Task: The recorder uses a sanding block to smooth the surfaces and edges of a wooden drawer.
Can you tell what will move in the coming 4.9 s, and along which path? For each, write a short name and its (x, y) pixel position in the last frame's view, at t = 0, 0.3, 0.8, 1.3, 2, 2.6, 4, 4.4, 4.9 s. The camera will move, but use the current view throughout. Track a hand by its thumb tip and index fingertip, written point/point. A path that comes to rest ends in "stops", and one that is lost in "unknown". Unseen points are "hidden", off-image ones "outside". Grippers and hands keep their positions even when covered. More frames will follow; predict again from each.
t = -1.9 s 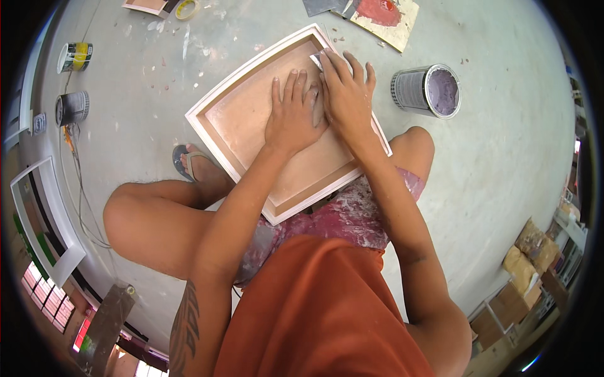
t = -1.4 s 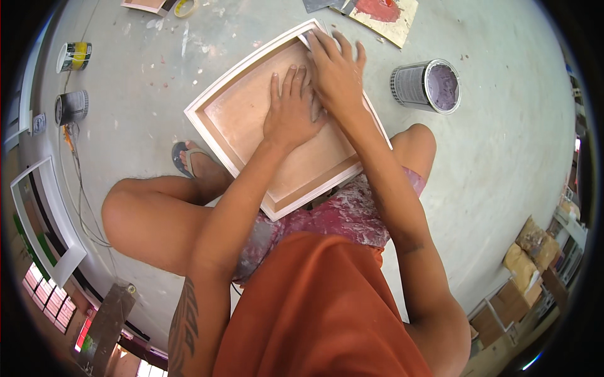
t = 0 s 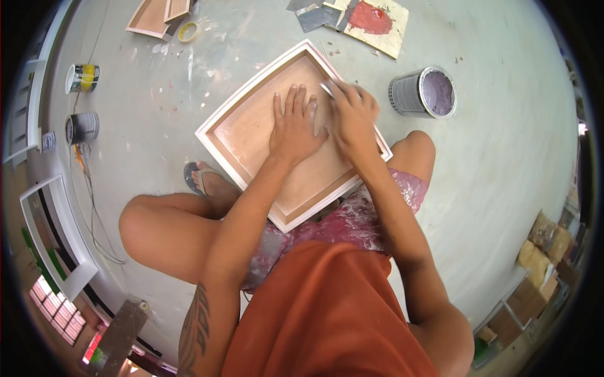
gray sanding block: (329, 91) (351, 102) (323, 65) (335, 61) (335, 75) (333, 70) (335, 77) (333, 60) (336, 76)
left hand: (324, 127)/(311, 96) (325, 127)/(316, 97) (322, 119)/(318, 91) (329, 121)/(326, 90) (331, 128)/(327, 95) (328, 127)/(325, 92) stops
right hand: (336, 104)/(332, 84) (360, 110)/(353, 97) (327, 86)/(325, 60) (333, 68)/(333, 50) (336, 80)/(338, 64) (331, 78)/(333, 61) (334, 81)/(335, 65) (332, 71)/(331, 54) (335, 80)/(336, 64)

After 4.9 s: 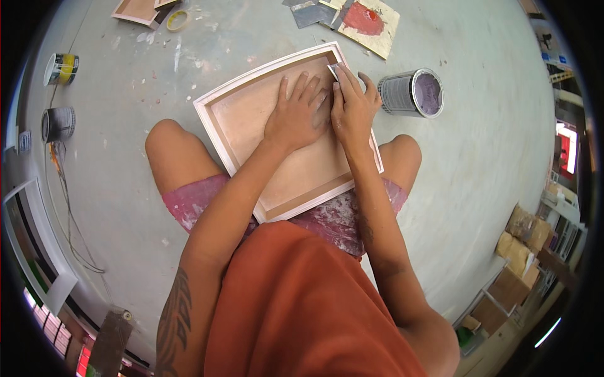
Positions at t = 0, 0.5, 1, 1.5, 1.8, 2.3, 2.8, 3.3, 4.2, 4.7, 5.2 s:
gray sanding block: (336, 73) (328, 55) (331, 52) (333, 61) (334, 62) (369, 109) (358, 103) (344, 63) (349, 66) (349, 55) (353, 81)
right hand: (334, 76)/(336, 60) (331, 71)/(330, 54) (332, 67)/(332, 49) (335, 74)/(336, 58) (334, 71)/(335, 54) (374, 111)/(372, 96) (362, 112)/(366, 108) (346, 72)/(355, 61) (343, 67)/(355, 72) (341, 61)/(354, 68) (344, 72)/(357, 79)

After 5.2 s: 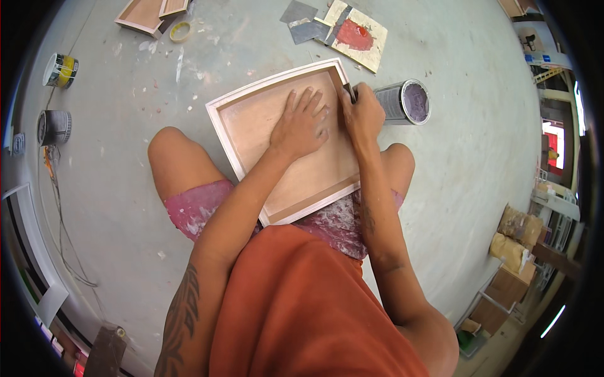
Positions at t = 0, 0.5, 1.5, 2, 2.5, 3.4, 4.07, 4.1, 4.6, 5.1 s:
gray sanding block: (350, 93) (347, 71) (356, 103) (346, 71) (342, 61) (353, 89) (350, 91) (352, 90) (338, 67) (336, 66)
right hand: (342, 85)/(354, 91) (339, 75)/(353, 83) (345, 108)/(354, 92) (342, 91)/(346, 73) (339, 82)/(342, 61) (344, 100)/(349, 81) (341, 95)/(344, 77) (342, 99)/(346, 80) (342, 88)/(338, 70) (346, 86)/(338, 68)

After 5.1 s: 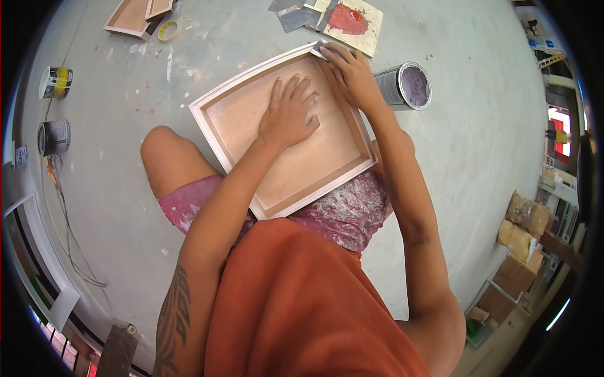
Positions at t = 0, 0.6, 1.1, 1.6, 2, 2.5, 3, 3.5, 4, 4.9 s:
gray sanding block: (322, 52) (326, 57) (328, 64) (328, 62) (331, 69) (327, 64) (323, 59) (325, 58) (377, 130) (346, 86)
right hand: (334, 71)/(324, 54) (333, 74)/(326, 56) (334, 88)/(330, 67) (330, 85)/(329, 64) (332, 90)/(332, 67) (329, 87)/(330, 66) (326, 82)/(326, 60) (327, 81)/(327, 59) (371, 136)/(379, 117) (337, 78)/(348, 83)

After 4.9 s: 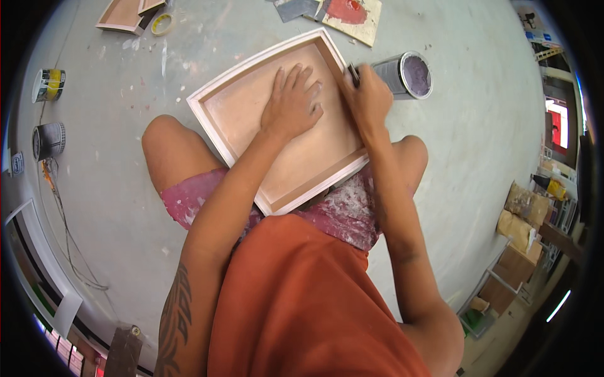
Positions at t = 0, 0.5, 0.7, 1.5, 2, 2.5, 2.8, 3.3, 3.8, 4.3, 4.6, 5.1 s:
wooden drawer with white rim: (286, 122) (290, 121) (284, 122) (289, 122) (293, 122) (288, 122) (287, 122) (286, 120) (289, 119) (290, 114) stops
gray sanding block: (353, 75) (338, 39) (339, 52) (337, 39) (342, 35) (343, 49) (348, 65) (362, 94) (368, 110) (364, 96) (358, 90) (354, 74)
right hand: (344, 68)/(355, 73) (329, 40)/(342, 42) (330, 46)/(344, 49) (331, 39)/(343, 42) (333, 39)/(346, 42) (335, 43)/(346, 47) (341, 57)/(353, 61) (356, 88)/(366, 91) (363, 103)/(373, 110) (359, 90)/(366, 91) (355, 88)/(360, 86) (351, 69)/(358, 72)

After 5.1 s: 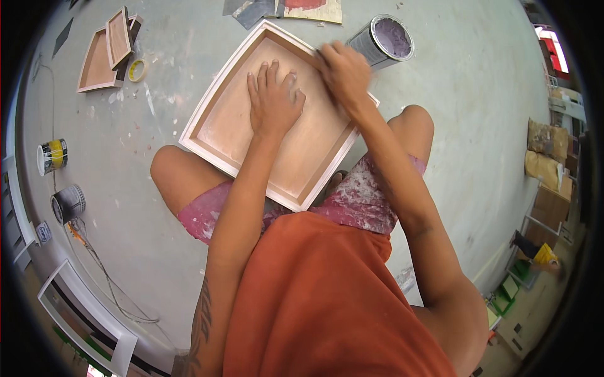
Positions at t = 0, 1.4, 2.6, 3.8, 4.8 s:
wooden drawer with white rim: (277, 113) (278, 115) (286, 117) (295, 89) (295, 94)
gray sanding block: (321, 58) (297, 43) (365, 124) (301, 114) (254, 114)
left hand: (296, 92)/(291, 72) (295, 92)/(289, 73) (296, 61)/(294, 45) (245, 133)/(237, 147) (206, 76)/(210, 68)
right hand: (317, 54)/(324, 54) (297, 44)/(304, 41) (368, 115)/(374, 102) (313, 117)/(300, 98) (247, 113)/(253, 91)

